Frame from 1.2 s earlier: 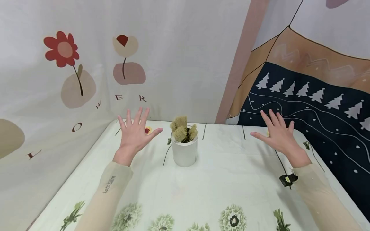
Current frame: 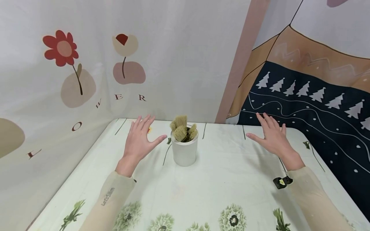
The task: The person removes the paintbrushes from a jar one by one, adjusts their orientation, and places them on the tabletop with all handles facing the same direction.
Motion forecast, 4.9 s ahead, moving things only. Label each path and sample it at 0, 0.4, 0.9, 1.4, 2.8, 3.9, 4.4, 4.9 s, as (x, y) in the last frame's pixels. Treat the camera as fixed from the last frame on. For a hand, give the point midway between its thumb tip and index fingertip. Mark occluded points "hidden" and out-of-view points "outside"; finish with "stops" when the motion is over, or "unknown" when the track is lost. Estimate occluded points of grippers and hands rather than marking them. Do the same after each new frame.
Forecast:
left hand: (154, 127) (156, 131) (158, 132) (163, 135) (169, 140) stops

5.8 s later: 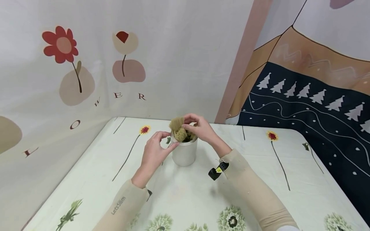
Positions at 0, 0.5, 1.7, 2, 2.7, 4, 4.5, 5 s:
orange-handled paintbrush: (179, 123) (182, 117) (220, 98) (223, 103) (225, 111) (223, 125) (221, 129) (220, 132)
right hand: (177, 124) (182, 109) (226, 86) (228, 90) (229, 99) (225, 112) (223, 117) (222, 120)

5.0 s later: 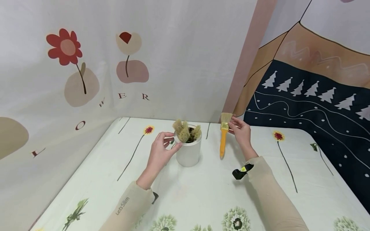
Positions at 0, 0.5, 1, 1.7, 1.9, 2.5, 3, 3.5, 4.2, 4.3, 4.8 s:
orange-handled paintbrush: (224, 132) (224, 135) (222, 138) (224, 142) (224, 142) (224, 144) (225, 148) stops
right hand: (226, 120) (224, 124) (221, 128) (221, 132) (221, 132) (223, 131) (222, 132) (219, 130) (213, 126) (212, 126) (208, 123)

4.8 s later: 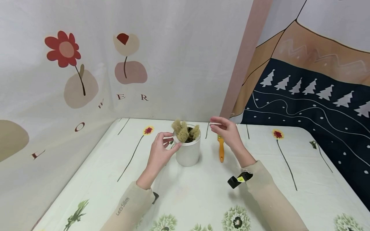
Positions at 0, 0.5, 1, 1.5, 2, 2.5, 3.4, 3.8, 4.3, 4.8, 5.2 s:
right hand: (206, 122) (199, 119) (193, 119) (188, 120) (184, 122) (181, 127) (178, 133) (179, 134) (180, 132) (180, 127) (181, 123)

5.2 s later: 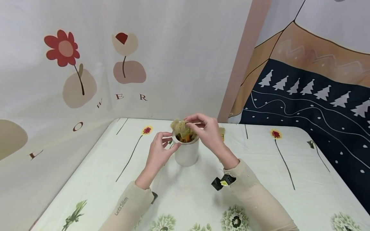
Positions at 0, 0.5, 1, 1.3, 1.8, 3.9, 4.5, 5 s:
orange-handled paintbrush: (184, 131) (187, 128) (193, 122) (198, 120) (208, 119) (232, 125) (233, 129) (234, 134)
right hand: (181, 123) (187, 114) (197, 104) (205, 101) (215, 99) (235, 105) (235, 109) (235, 114)

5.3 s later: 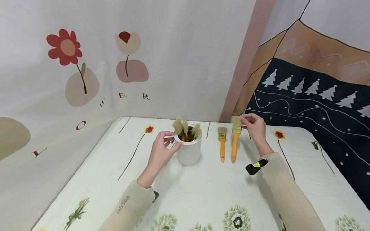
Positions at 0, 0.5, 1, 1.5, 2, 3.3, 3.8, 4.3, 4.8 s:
orange-handled paintbrush: (236, 136) (235, 138) (234, 140) (234, 141) (233, 148) stops
right hand: (237, 118) (236, 122) (235, 126) (234, 129) (235, 128) (229, 126) (222, 123) (211, 122) (197, 124)

